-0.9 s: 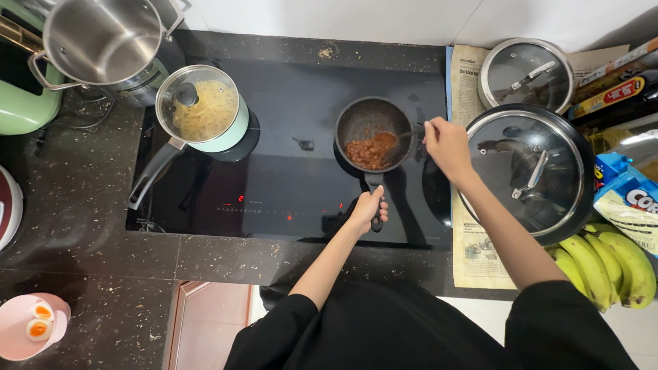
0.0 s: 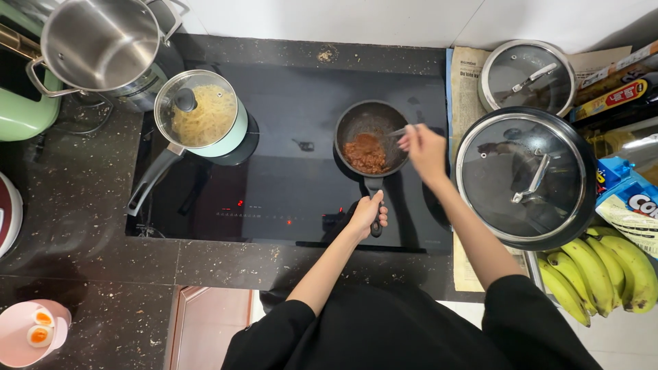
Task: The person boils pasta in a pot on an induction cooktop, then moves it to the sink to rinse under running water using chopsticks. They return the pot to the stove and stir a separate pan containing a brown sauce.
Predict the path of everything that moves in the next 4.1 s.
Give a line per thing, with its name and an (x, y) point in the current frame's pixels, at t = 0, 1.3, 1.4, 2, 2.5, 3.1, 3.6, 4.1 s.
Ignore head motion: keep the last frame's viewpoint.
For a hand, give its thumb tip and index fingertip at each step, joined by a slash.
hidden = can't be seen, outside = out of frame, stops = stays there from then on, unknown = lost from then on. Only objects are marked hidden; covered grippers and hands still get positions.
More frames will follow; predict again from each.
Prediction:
metal spoon: (389, 136) (385, 131) (372, 143) (405, 145) (403, 138) (399, 144) (397, 142) (391, 134)
right hand: (410, 127)/(407, 137) (397, 117)/(400, 130) (390, 122)/(394, 134) (425, 132)/(425, 145) (429, 125)/(427, 139) (425, 132)/(421, 144) (422, 129)/(417, 137) (408, 123)/(406, 134)

